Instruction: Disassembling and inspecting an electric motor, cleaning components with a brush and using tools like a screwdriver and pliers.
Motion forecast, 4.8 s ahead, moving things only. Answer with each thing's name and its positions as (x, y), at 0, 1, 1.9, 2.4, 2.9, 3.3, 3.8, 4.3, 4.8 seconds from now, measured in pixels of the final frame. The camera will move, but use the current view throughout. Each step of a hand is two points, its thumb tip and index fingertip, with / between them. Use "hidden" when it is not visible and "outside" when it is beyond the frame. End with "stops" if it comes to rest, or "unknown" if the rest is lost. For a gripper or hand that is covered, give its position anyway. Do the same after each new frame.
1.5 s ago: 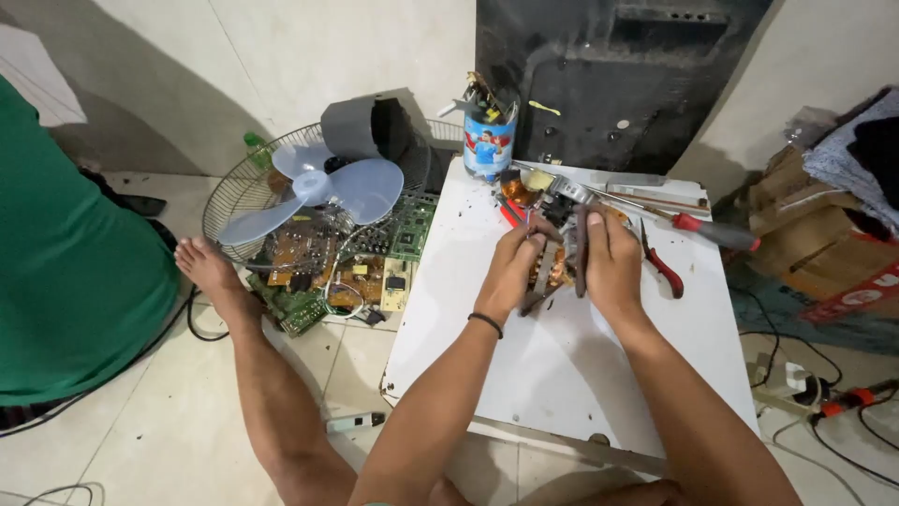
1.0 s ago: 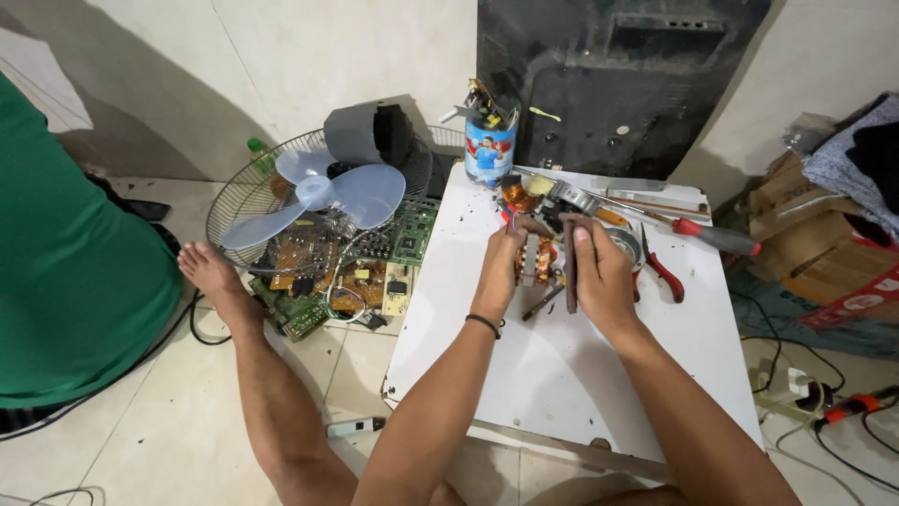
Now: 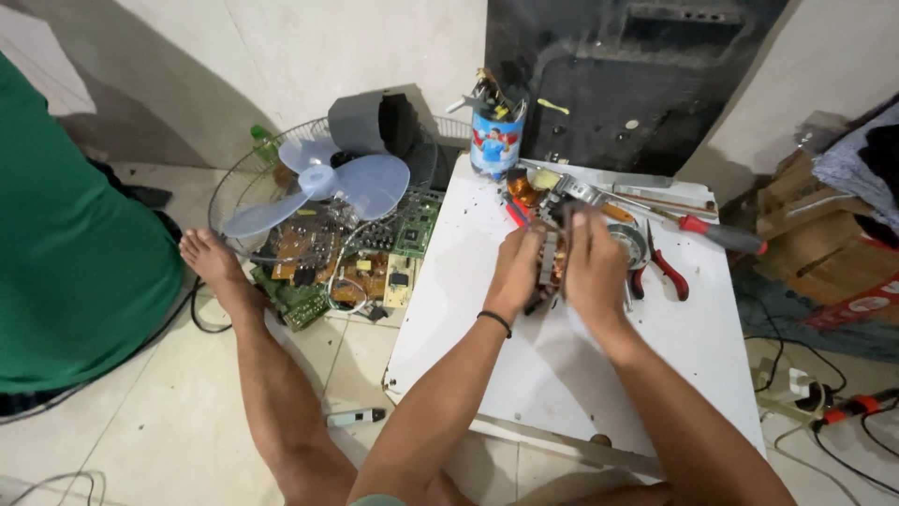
copper-wound motor stator: (549, 257) (558, 263) (545, 255) (543, 253) (509, 231) (483, 213) (475, 215) (468, 214) (460, 212)
curled brown sandpaper: (567, 250) (576, 242) (561, 258) (558, 258) (584, 246) (530, 275) (530, 286) stops
left hand: (547, 227)/(550, 233) (552, 235)/(561, 241) (538, 228)/(545, 236) (540, 218)/(555, 229) (505, 196)/(500, 193) (491, 194)/(470, 195) (491, 189)/(482, 190) (470, 196)/(465, 197) (480, 192)/(473, 193)
right hand: (571, 216)/(565, 221) (583, 208)/(581, 202) (566, 225)/(560, 219) (568, 224)/(555, 218) (594, 215)/(594, 206) (531, 261)/(537, 248) (607, 208)/(599, 208) (615, 202)/(612, 195) (611, 213)/(622, 201)

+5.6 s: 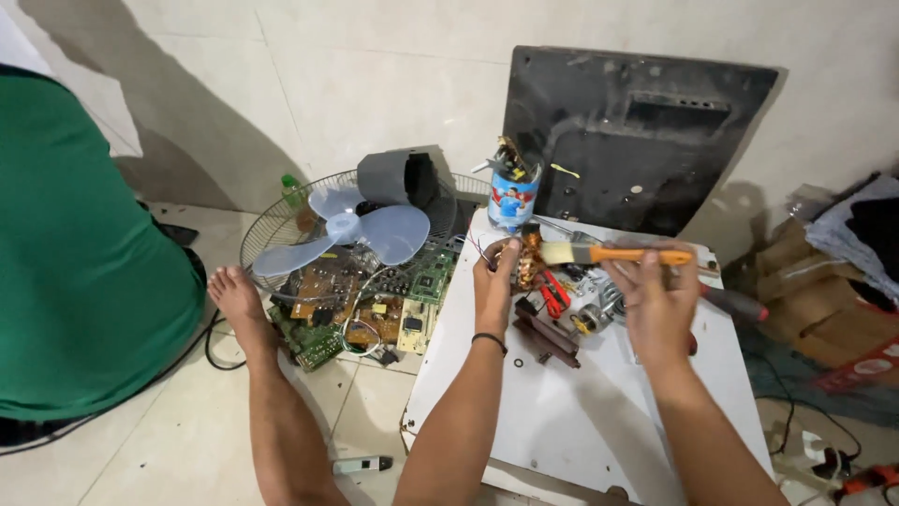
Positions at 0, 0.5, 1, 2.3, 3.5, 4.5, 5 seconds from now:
copper-wound motor stator: (520, 264) (511, 266) (519, 268) (535, 280) (514, 272) hidden hidden
orange-handled paintbrush: (611, 254) (570, 290) (593, 272) (616, 264) (592, 274) hidden hidden
left hand: (521, 241)/(518, 241) (520, 242)/(511, 244) (533, 249)/(529, 248) (537, 248)/(536, 267) (513, 247)/(517, 251) (526, 246)/(531, 245) unknown
right hand: (650, 250)/(661, 244) (583, 289)/(579, 280) (625, 261)/(626, 258) (655, 253)/(662, 246) (627, 266)/(625, 257) (274, 259)/(269, 259) (250, 266)/(243, 260)

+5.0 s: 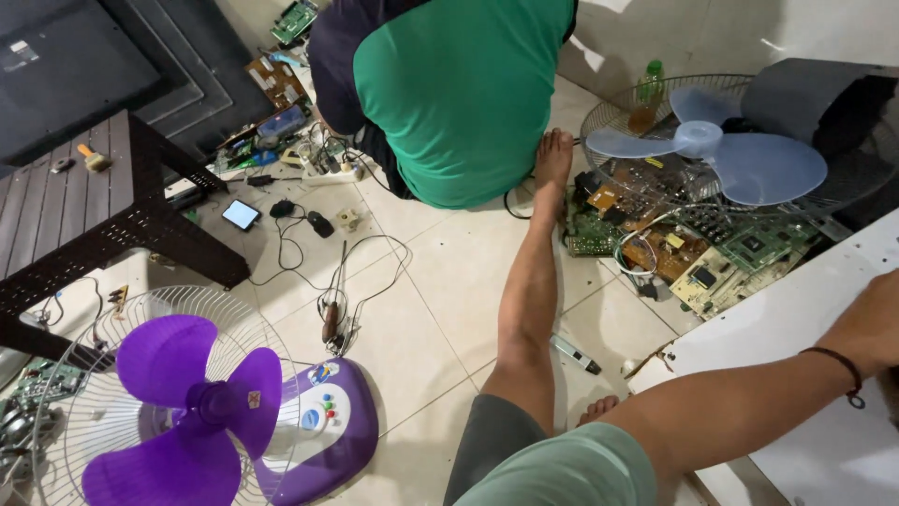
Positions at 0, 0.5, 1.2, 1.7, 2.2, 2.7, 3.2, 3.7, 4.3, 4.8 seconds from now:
right hand: (584, 138)/(579, 130) outside outside outside outside outside outside outside outside outside

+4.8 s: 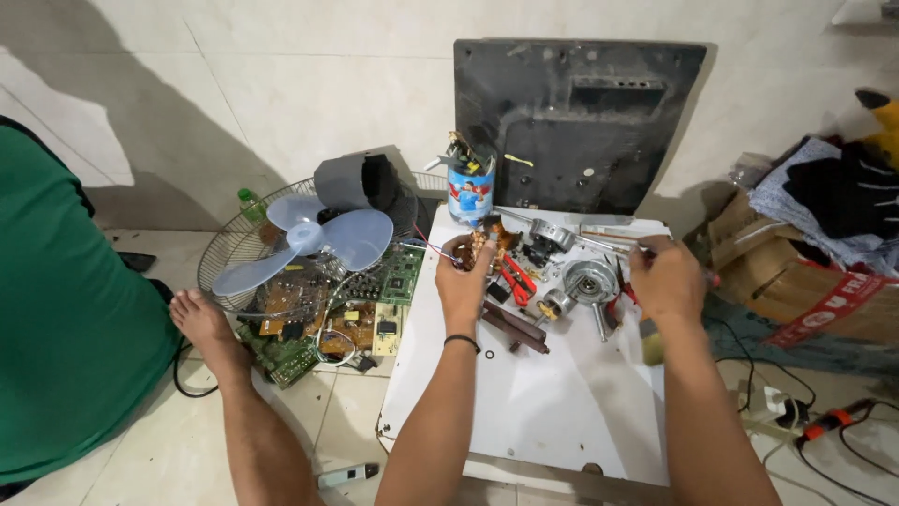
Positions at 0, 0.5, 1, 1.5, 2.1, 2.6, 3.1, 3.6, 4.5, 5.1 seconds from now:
copper-wound motor stator: (478, 253) (497, 252) (652, 217) (666, 214) (646, 213) (591, 229) (563, 241) (564, 254) (548, 264) (538, 264)
silver motor end housing with black gearbox: (546, 242) (546, 242) (546, 242) (568, 230) (547, 218) (527, 252) (518, 256) (460, 230) stops
left hand: (496, 243)/(470, 238) (502, 241)/(488, 231) (540, 255)/(524, 234) (581, 252)/(545, 209) (560, 254)/(510, 191) (543, 283)/(520, 225) (536, 287)/(516, 227) (495, 244)/(440, 214) (493, 246)/(442, 211) (495, 251)/(443, 209)
right hand: (633, 253)/(643, 246) (497, 294)/(507, 219) (687, 209)/(651, 205) (693, 206)/(657, 201) (680, 209)/(644, 202) (584, 244)/(601, 210) (550, 263)/(573, 223) (564, 246)/(567, 234) (532, 272)/(555, 237) (557, 331)/(538, 317)

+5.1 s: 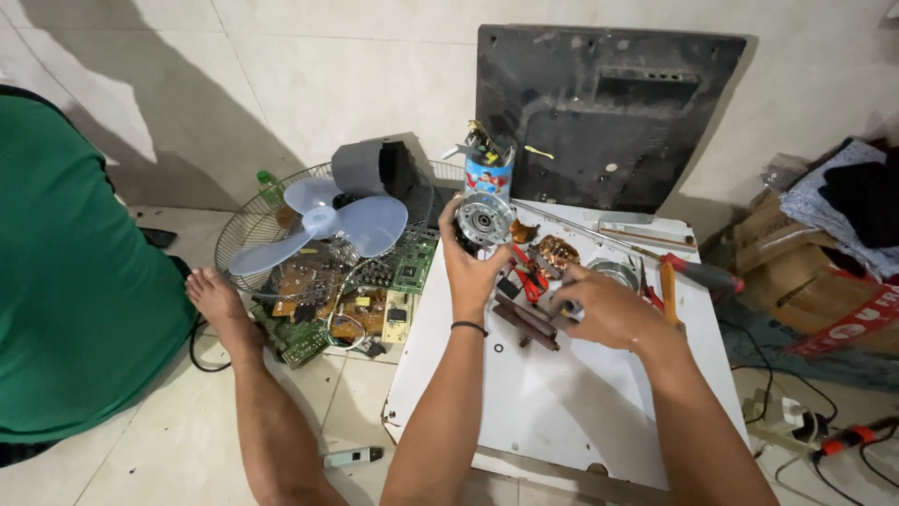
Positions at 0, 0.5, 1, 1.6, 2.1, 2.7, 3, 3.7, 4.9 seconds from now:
silver motor end housing with black gearbox: (482, 222) (477, 221) (495, 226) (532, 243) (537, 246) (541, 252) (539, 247) (498, 238) (502, 240)
motor rotor with steel shaft: (565, 302) (569, 296) (601, 233) (591, 235) (592, 236) (575, 247) (578, 244) (538, 250) (527, 248)
left hand: (514, 245)/(462, 199) (502, 243)/(452, 201) (525, 249)/(479, 201) (550, 274)/(529, 212) (549, 280)/(534, 217) (553, 285)/(541, 222) (563, 281)/(525, 209) (519, 240)/(499, 225) (519, 237)/(499, 224)
right hand: (572, 330)/(553, 314) (581, 302)/(563, 304) (606, 242)/(600, 234) (616, 232)/(613, 228) (614, 232)/(613, 229) (601, 247)/(602, 242) (602, 242)/(604, 233) (591, 263)/(590, 241) (562, 263)/(560, 254)

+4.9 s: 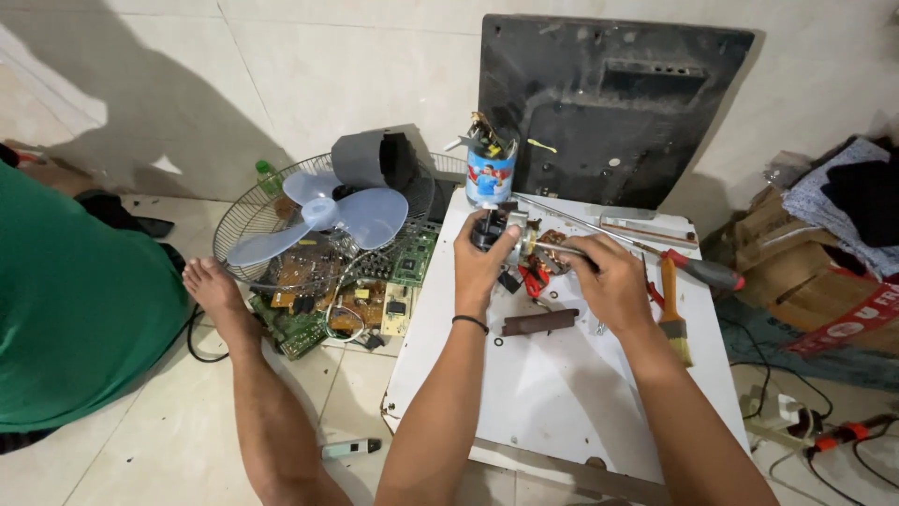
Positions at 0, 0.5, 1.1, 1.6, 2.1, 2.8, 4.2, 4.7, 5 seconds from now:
copper-wound motor stator: (553, 252) (553, 252) (553, 252) (553, 252) (553, 252) (553, 252) (630, 208) (607, 217) (604, 219)
silver motor end housing with black gearbox: (501, 232) (505, 236) (507, 236) (503, 235) (501, 234) (499, 230) (473, 220) (488, 222) (492, 227)
motor rotor with steel shaft: (527, 240) (525, 240) (528, 241) (525, 242) (523, 241) (526, 242) (489, 213) (500, 214) (508, 223)
left hand: (519, 228)/(499, 216) (488, 208)/(496, 210) (481, 211)/(492, 222) (472, 206)/(498, 225) (465, 206)/(496, 221) (520, 231)/(493, 214) (459, 205)/(453, 209) (468, 208)/(474, 205) (481, 206)/(484, 209)
right hand: (562, 255)/(560, 246) (575, 249)/(574, 250) (573, 245)/(577, 246) (569, 255)/(584, 231) (571, 260)/(582, 234) (595, 237)/(589, 258) (664, 212)/(638, 211) (634, 224)/(635, 211) (611, 234)/(623, 200)

